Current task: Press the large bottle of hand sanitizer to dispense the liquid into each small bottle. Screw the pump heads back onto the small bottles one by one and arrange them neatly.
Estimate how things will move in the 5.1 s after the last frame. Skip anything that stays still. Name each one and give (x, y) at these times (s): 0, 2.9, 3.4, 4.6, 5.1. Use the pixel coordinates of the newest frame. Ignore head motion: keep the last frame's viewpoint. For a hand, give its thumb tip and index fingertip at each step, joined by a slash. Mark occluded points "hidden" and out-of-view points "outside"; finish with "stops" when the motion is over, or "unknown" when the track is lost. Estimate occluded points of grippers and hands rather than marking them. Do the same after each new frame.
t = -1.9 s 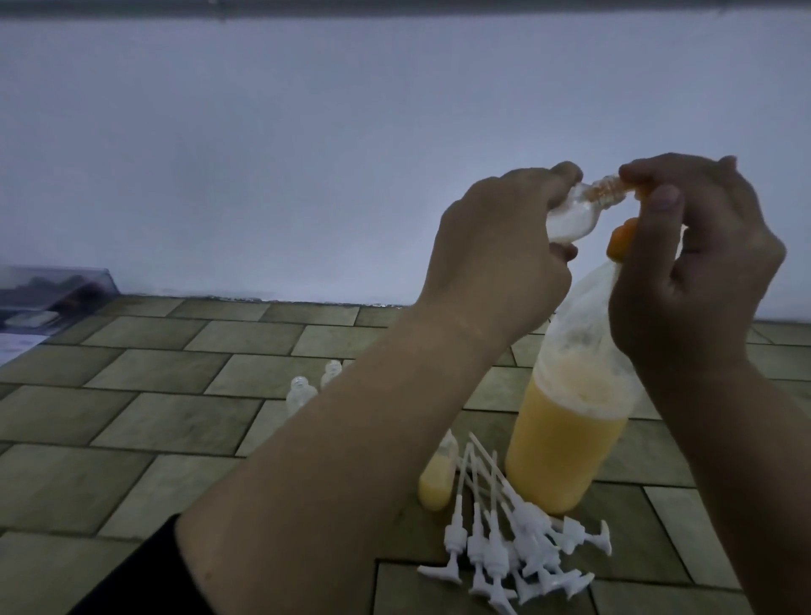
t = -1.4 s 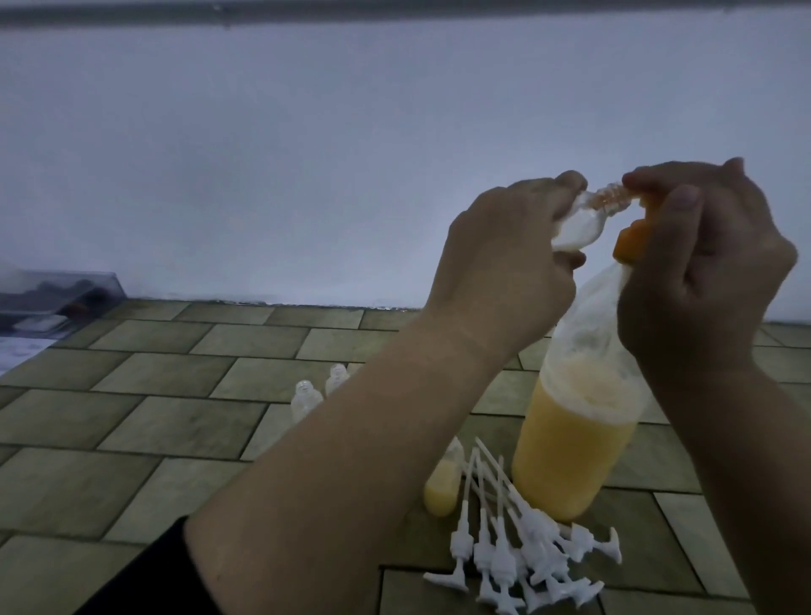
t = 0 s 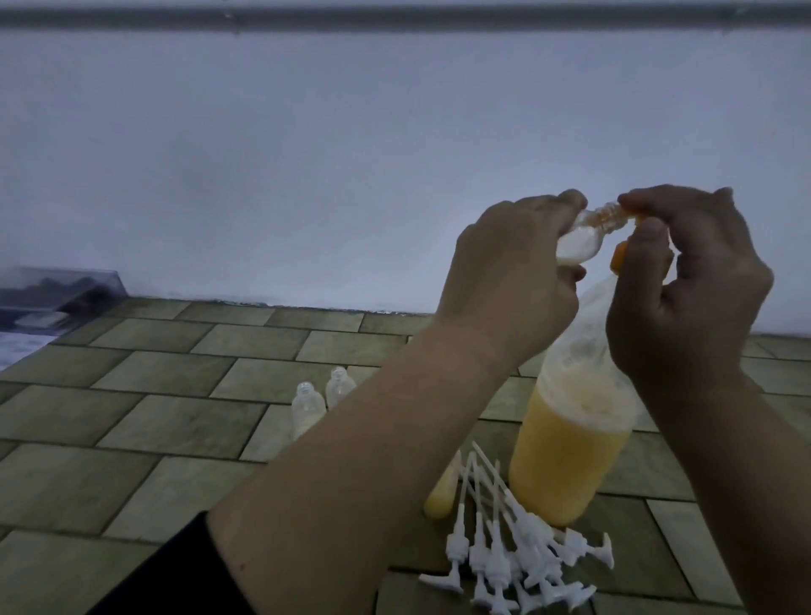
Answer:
small clear bottle: (574, 242) (241, 442) (269, 398) (307, 398) (315, 408)
white pump head: hidden (421, 448) (441, 237) (350, 326) (336, 343)
orange pump of large sanitizer bottle: (637, 216) (566, 193) stops
left hand: (585, 259)/(582, 191) (259, 448)/(239, 416) (295, 421)/(278, 352) (341, 414)/(339, 354) (344, 434)/(336, 364)
right hand: (663, 216)/(632, 204) (522, 206)/(488, 209) (458, 248)/(458, 216) (364, 320)/(370, 298) (345, 344)/(336, 325)

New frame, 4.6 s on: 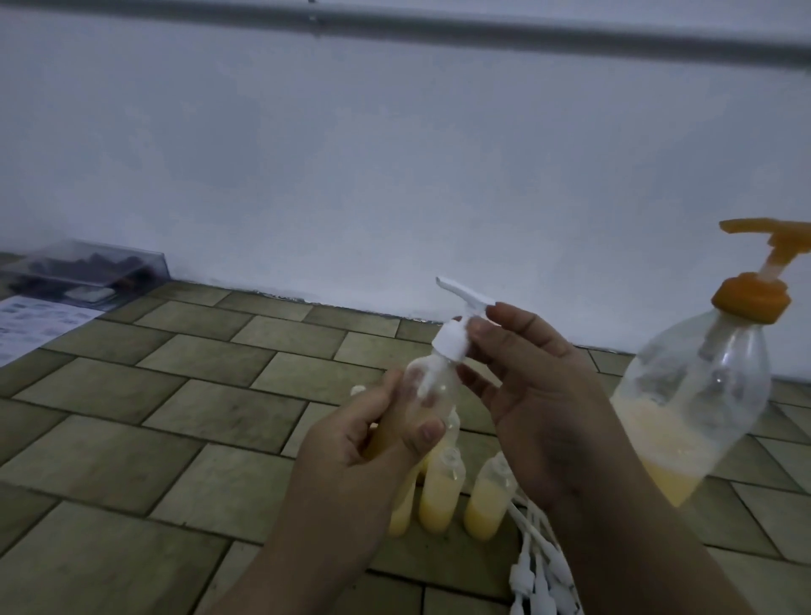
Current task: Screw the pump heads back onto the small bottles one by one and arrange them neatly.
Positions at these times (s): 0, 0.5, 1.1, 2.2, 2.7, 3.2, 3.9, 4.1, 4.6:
small clear bottle: (411, 408) (408, 417) (391, 415) hidden (305, 451) stops
small clear bottle: (359, 480) (359, 480) (359, 480) (359, 480) (359, 480) (365, 470) (375, 450) (376, 449) (407, 438)
white pump head: (451, 339) (446, 356) (427, 352) hidden (307, 414) stops
white pump head: hidden hidden hidden hidden hidden hidden (584, 319) (604, 309) (458, 359)
left hand: (450, 429)/(441, 366) (442, 448)/(425, 374) (451, 431)/(413, 362) unknown
right hand: (477, 336)/(468, 311) (461, 359)/(443, 337) (456, 366)/(433, 335) unknown

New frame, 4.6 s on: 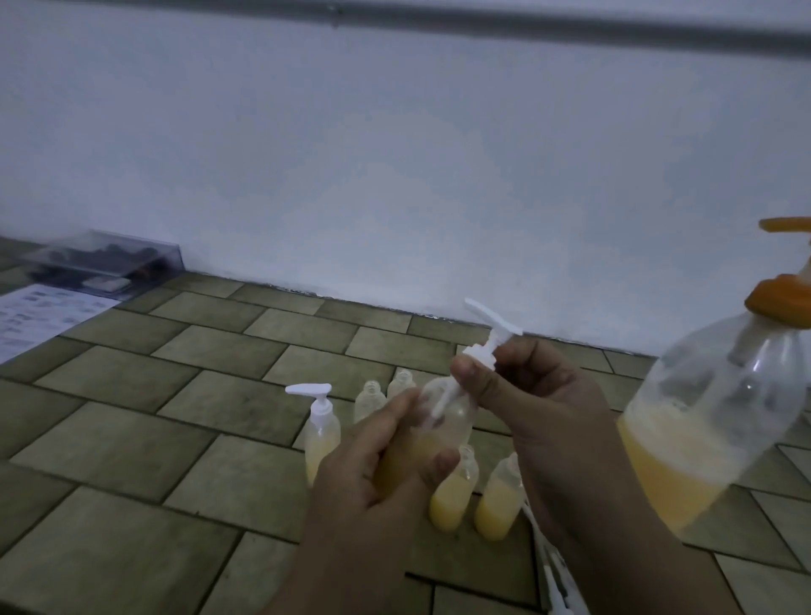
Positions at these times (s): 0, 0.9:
right hand: (460, 378)/(472, 367) (480, 371)/(469, 350)

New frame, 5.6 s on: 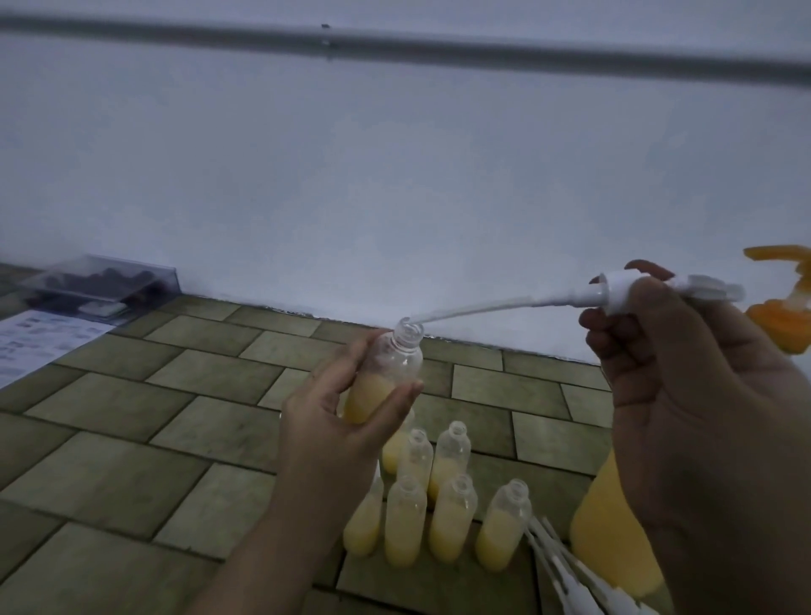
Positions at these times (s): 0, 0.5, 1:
white pump head: hidden (486, 361) (464, 354)

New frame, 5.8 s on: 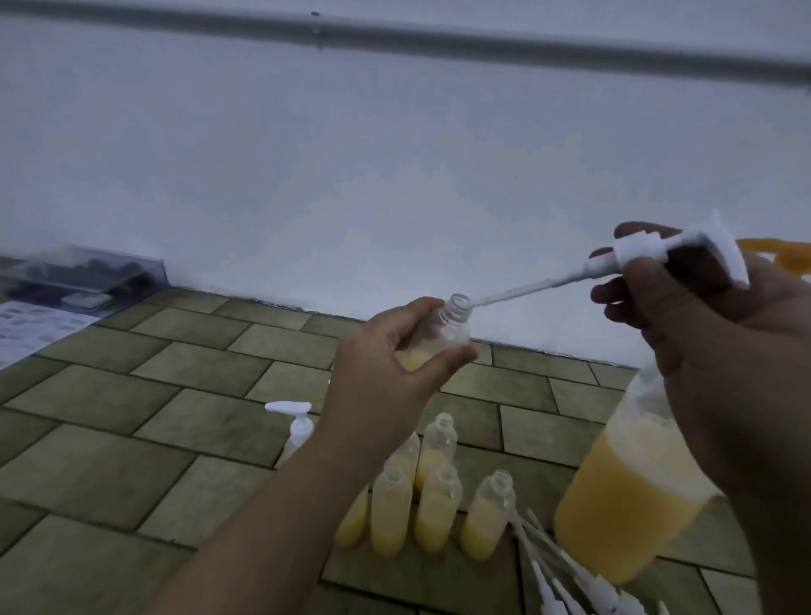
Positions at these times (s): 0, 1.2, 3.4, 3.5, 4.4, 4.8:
small clear bottle: (433, 340) (456, 408) (392, 427) stops
small clear bottle: hidden hidden (401, 453) (401, 453) (409, 460) (408, 388)
white pump head: (637, 251) (495, 321) (431, 378) (427, 378) (392, 373) (392, 373)
white pump head: hidden hidden hidden hidden (606, 601) (649, 509)
left hand: (485, 349)/(455, 295) (498, 355)/(497, 340) (426, 413)/(414, 389) (417, 410)/(415, 392) (405, 464)/(423, 440) (414, 381)/(408, 354)
right hand: (651, 280)/(618, 252) (492, 310)/(484, 312) (548, 574)/(541, 611) (541, 583)/outside outside/(597, 579) (633, 535)/(651, 493)

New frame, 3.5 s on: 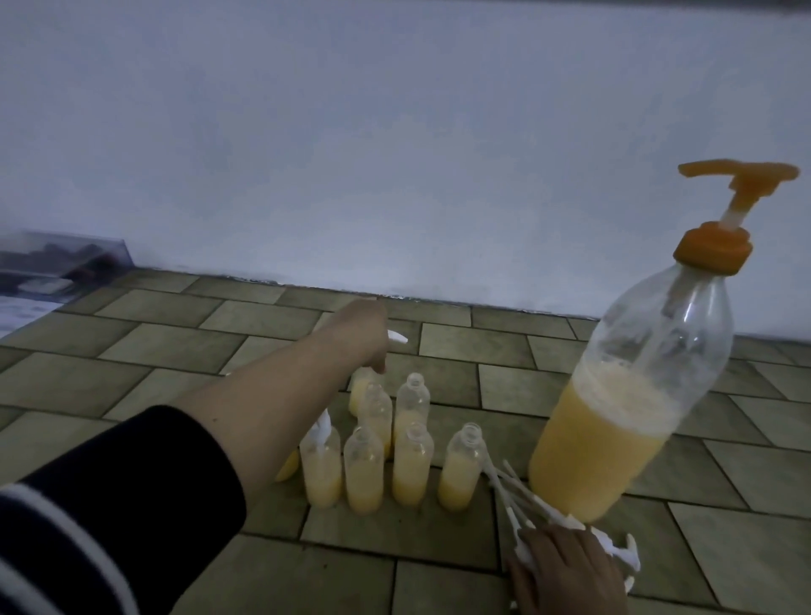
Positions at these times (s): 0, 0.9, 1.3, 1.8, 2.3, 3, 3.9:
small clear bottle: (375, 415) (383, 421) (370, 347) (319, 329) (362, 351) (381, 360) (383, 386)
white pump head: (393, 337) (350, 331) stops
white pump head: hidden (574, 538) (598, 442) (526, 301) (468, 269) (407, 289) (410, 303)
left hand: (389, 372)/(387, 354) (378, 425)/(396, 401) (373, 338)/(367, 312) (351, 338)/(322, 276) (397, 355)/(389, 295) (432, 374)/(420, 307) (434, 377)/(430, 321)
right hand: (510, 525)/(523, 556) (555, 555)/(566, 518) (581, 468)/(600, 427) (516, 313)/(527, 256) (450, 289)/(441, 240) (410, 299)/(396, 271) (418, 308)/(403, 289)

